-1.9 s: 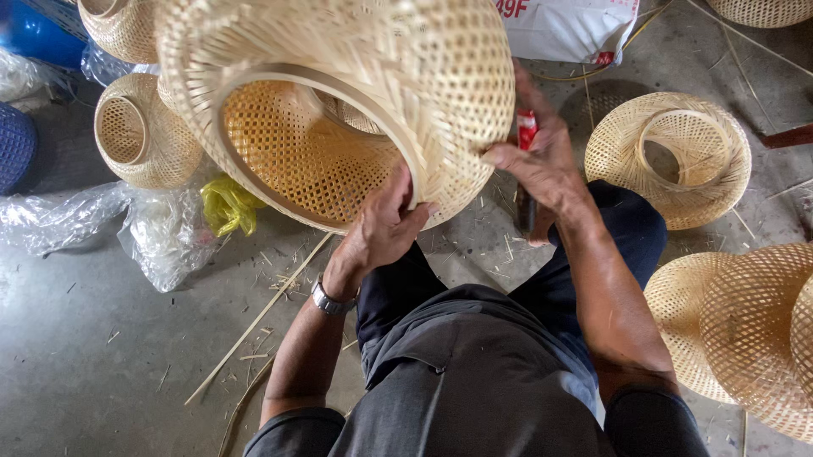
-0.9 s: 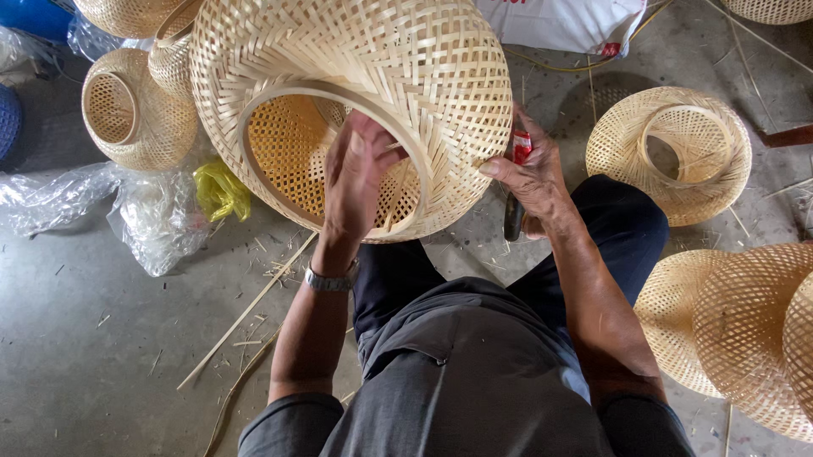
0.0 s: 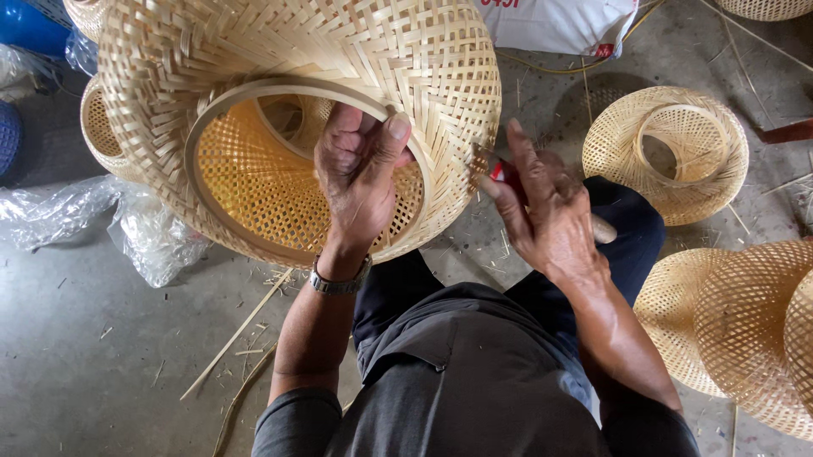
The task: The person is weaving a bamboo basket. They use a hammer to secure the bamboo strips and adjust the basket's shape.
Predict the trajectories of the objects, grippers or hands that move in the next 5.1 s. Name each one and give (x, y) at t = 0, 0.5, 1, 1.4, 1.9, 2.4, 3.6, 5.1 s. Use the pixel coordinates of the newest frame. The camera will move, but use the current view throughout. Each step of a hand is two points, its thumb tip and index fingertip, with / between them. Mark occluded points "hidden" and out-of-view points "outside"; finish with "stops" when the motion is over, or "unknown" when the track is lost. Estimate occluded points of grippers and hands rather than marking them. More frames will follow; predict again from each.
large woven bamboo basket: (302, 112) (304, 114) (319, 112) (328, 109) (324, 105) (308, 104) (358, 105) (366, 121)
metal-handled knife tool with red band: (540, 194) (541, 192) (541, 187) (544, 192) (548, 199) (545, 196) (537, 170) (529, 209)
left hand: (396, 128)/(390, 98) (405, 131)/(402, 109) (403, 125)/(403, 100) (377, 120)/(381, 92) (390, 111)/(388, 111) (393, 117)/(390, 96) (442, 191)/(442, 175) (437, 155)/(418, 151)
right hand: (490, 183)/(519, 122) (465, 181)/(500, 104) (506, 159)/(502, 130) (566, 140)/(598, 96) (483, 187)/(502, 122) (485, 174)/(486, 127) (490, 167)/(510, 84) (475, 193)/(520, 125)

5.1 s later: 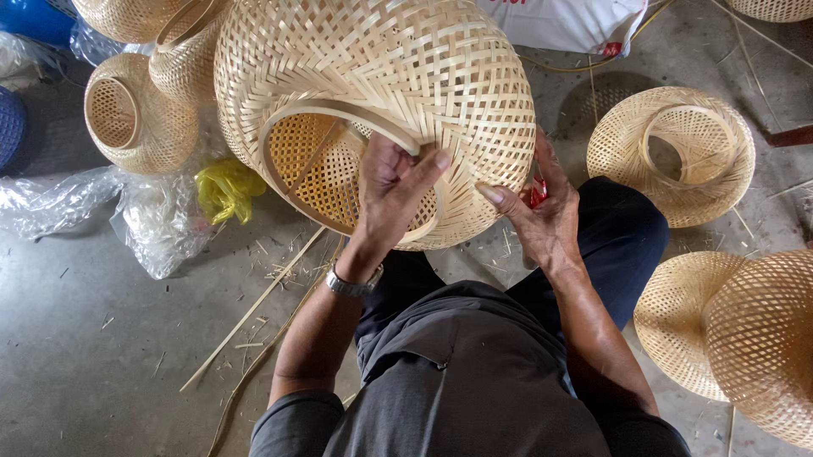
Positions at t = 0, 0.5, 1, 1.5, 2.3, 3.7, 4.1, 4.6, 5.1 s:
large woven bamboo basket: (373, 117) (369, 119) (369, 118) (366, 117) (375, 121) (370, 74) (373, 80) (374, 96) (367, 99)
metal-handled knife tool with red band: (535, 209) (530, 210) (532, 209) (540, 255) (540, 247) (537, 215) (507, 234) (597, 196) (607, 194)
left hand: (444, 153)/(426, 148) (439, 157)/(417, 113) (448, 172)/(424, 120) (455, 168)/(434, 127) (453, 176)/(436, 131) (367, 57)/(398, 42) (429, 76)/(447, 69) (444, 94)/(464, 97) (465, 103)/(478, 104)
right hand: (482, 192)/(528, 125) (479, 194)/(524, 125) (480, 197)/(527, 128) (557, 194)/(527, 189) (561, 202)/(532, 192) (530, 166)/(523, 139) (525, 180)/(504, 174) (550, 178)/(570, 126) (518, 180)/(529, 103)

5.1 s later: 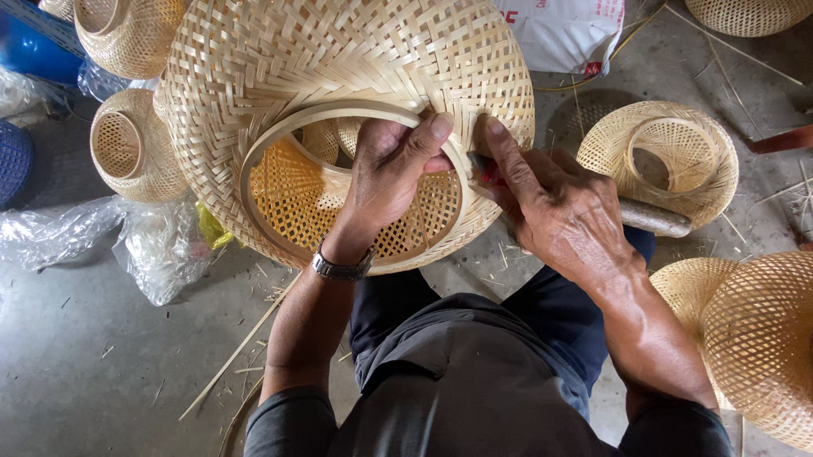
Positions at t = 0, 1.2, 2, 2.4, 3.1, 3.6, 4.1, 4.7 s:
large woven bamboo basket: (351, 121) (353, 127) (346, 130) (354, 132) (359, 144) (360, 149) (343, 142) (320, 142)
metal-handled knife tool with red band: (578, 199) (567, 193) (581, 197) (566, 174) (572, 194) (558, 191) (506, 206) (493, 237)
left hand: (441, 121)/(455, 122) (425, 123)/(437, 130) (433, 120)/(440, 128) (414, 121)/(430, 111) (417, 128)/(431, 122) (407, 132)/(427, 131) (395, 134)/(415, 124) (421, 157)/(433, 157)
right hand: (497, 190)/(499, 119) (499, 176)/(508, 122) (495, 194)/(454, 158) (513, 151)/(510, 109) (480, 183)/(466, 139) (482, 193)/(443, 162) (460, 202)/(455, 147) (457, 178)/(456, 149)

